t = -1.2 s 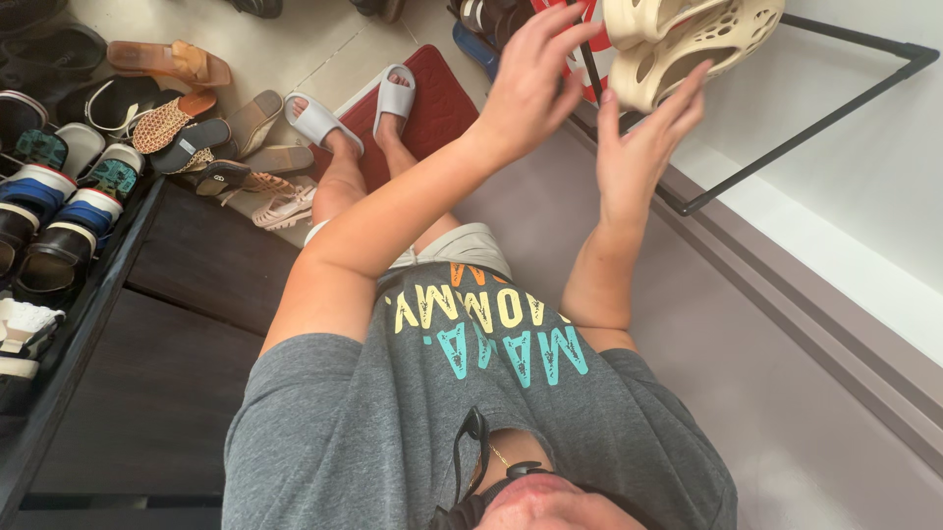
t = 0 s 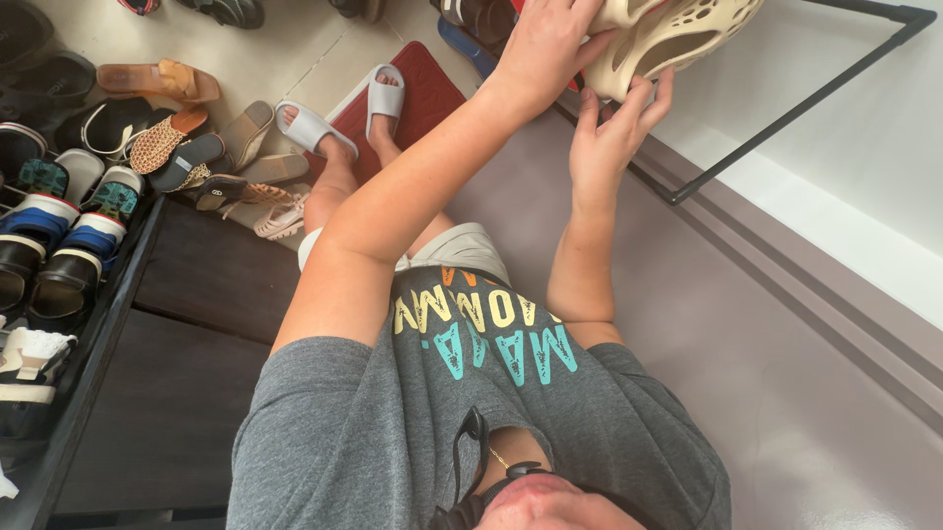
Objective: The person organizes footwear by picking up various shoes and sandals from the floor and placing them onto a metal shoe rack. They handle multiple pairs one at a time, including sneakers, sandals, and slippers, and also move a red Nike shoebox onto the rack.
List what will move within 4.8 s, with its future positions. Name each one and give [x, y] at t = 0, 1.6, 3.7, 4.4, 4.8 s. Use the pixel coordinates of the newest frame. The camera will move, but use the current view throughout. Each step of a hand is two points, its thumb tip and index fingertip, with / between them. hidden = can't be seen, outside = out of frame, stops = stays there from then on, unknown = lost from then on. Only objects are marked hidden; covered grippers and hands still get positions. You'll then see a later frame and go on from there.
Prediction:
right hand: [588, 88]/[622, 72] outside outside [420, 150]/[422, 133] [421, 139]/[424, 126]

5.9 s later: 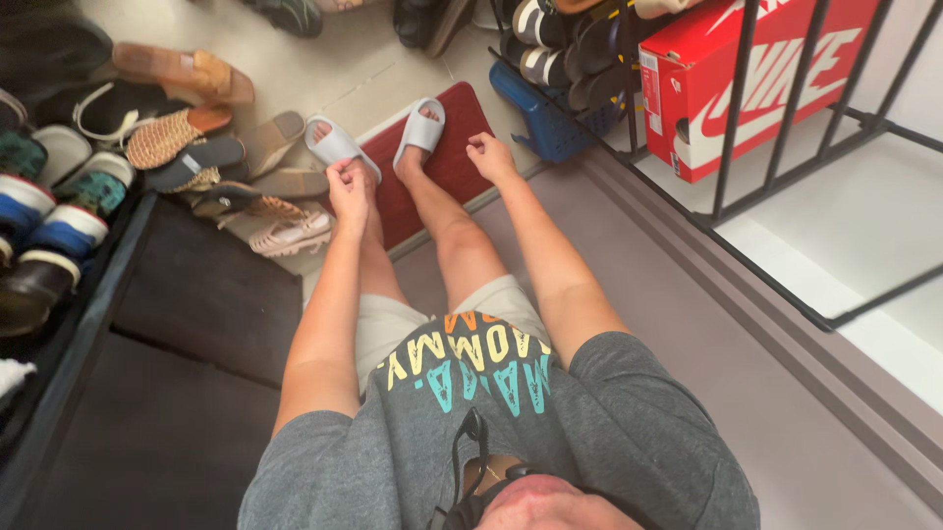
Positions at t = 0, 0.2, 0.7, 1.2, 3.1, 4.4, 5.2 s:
brown slide with bear patch: hidden outside outside [352, 2] hidden [815, 130] [879, 86]
brown slide with bear patch: [448, 22] [448, 22] [448, 22] [459, 13] [765, 137] [799, 166] [856, 153]
left hand: [357, 159]/[345, 150] [340, 106]/[330, 90] outside [335, 15]/[323, 15] unknown
right hand: [464, 143]/[469, 135] [461, 88]/[461, 86] [462, 6]/[456, 22] outside/[459, 10] [804, 158]/[864, 172] [829, 178]/[904, 205] [486, 187]/[489, 164]

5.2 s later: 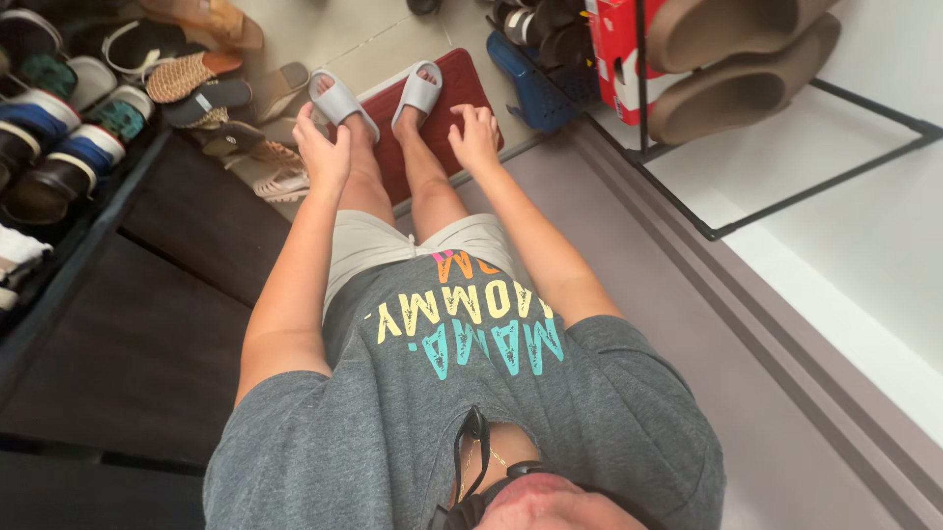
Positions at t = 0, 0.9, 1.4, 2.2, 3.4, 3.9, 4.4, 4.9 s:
left hand: [342, 128]/[307, 104] [349, 126]/[331, 112] [345, 97]/[334, 84] [340, 69]/[329, 52] [358, 123]/[357, 107] [374, 134]/[372, 118] [365, 136]/[361, 121] [379, 122]/[380, 114]
right hand: [453, 129]/[456, 108] [431, 82]/[435, 73] outside outside unknown

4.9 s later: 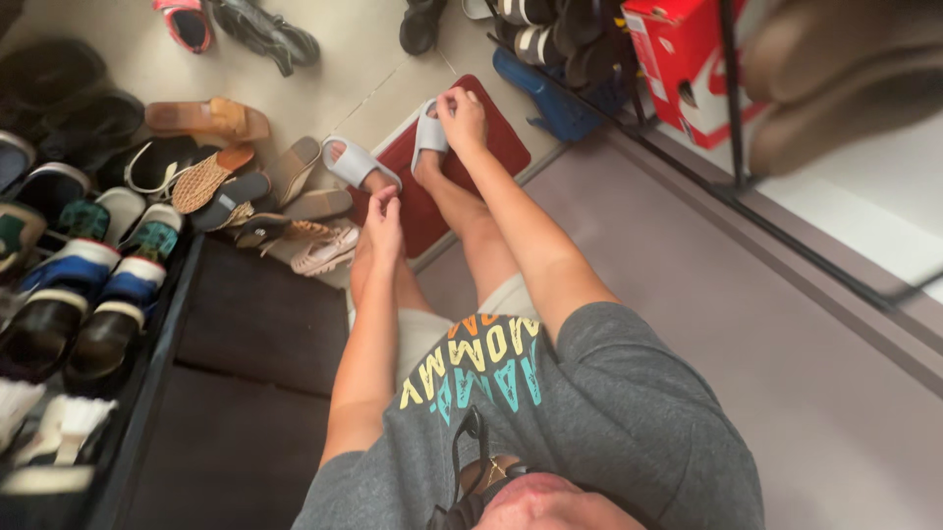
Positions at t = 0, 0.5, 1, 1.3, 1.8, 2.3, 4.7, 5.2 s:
pair of black sandals: [421, 25] [421, 25] [411, 17] [412, 17] [407, 13] [383, 50] hidden hidden
left hand: [394, 194]/[393, 184] [392, 174]/[389, 165] [397, 167]/[395, 158] [397, 165]/[394, 156] [394, 163]/[391, 153] [381, 159]/[379, 156] [357, 211]/[354, 198] [353, 212]/[349, 200]

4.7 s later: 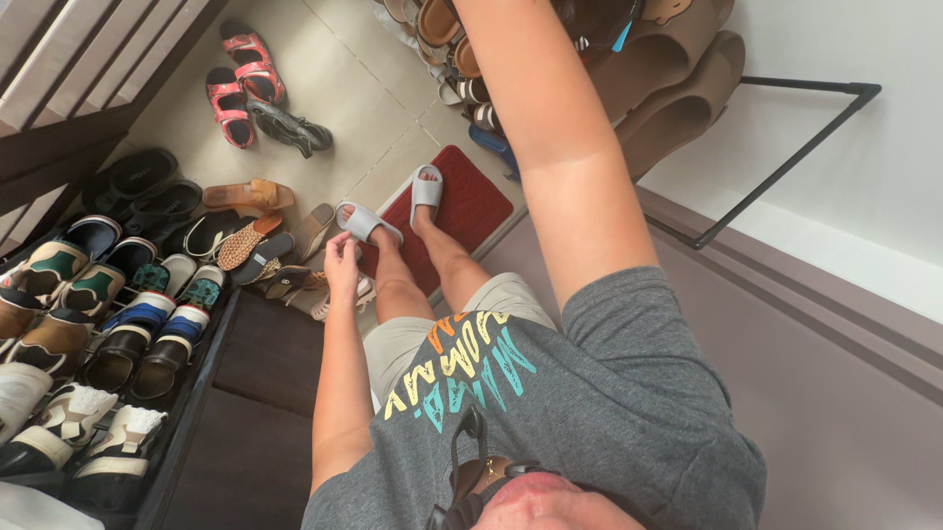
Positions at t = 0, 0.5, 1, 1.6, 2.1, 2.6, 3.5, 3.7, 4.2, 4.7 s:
dark gray sandal with green stripes: [283, 131] [283, 131] [283, 131] [283, 131] [283, 131] [283, 131] [283, 131] [283, 131] [304, 135] [293, 133]
dark gray sandal with green stripes: [295, 124] [295, 124] [295, 124] [295, 124] [295, 124] [318, 130] [342, 120] [344, 121] [351, 117] [371, 119]
red strap sandal: [228, 107] [228, 107] [228, 107] hidden hidden [240, 132] [235, 116] stops
left hand: [351, 238]/[349, 230] [349, 240]/[346, 232] [347, 240]/[345, 233] [289, 199]/[281, 196] [267, 161]/[247, 153] [255, 151]/[242, 149] [284, 151]/[284, 164] [327, 147]/[316, 158] [310, 161]/[310, 166] [306, 190]/[295, 185]

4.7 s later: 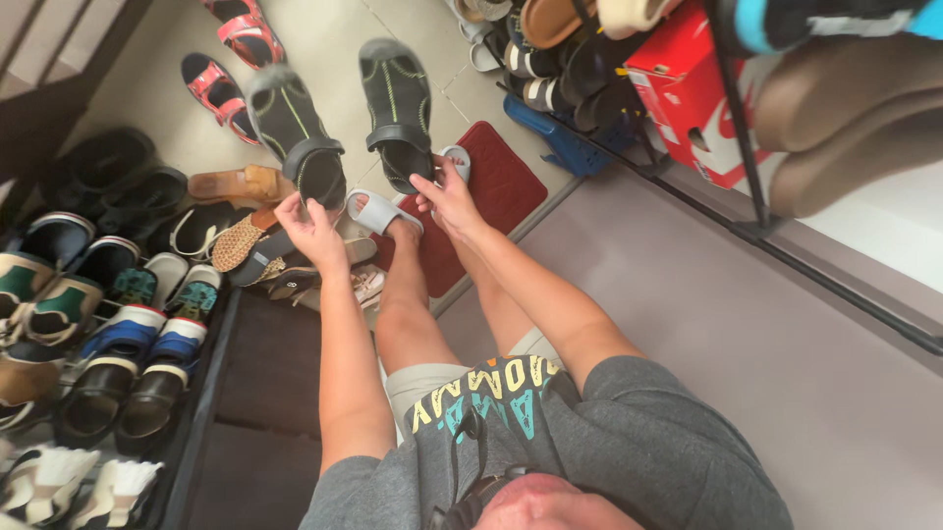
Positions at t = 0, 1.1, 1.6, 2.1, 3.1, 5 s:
red strap sandal: [220, 97] [220, 97] [220, 97] [220, 97] [262, 136] hidden
red strap sandal: [245, 29] [245, 29] [245, 29] hidden hidden outside

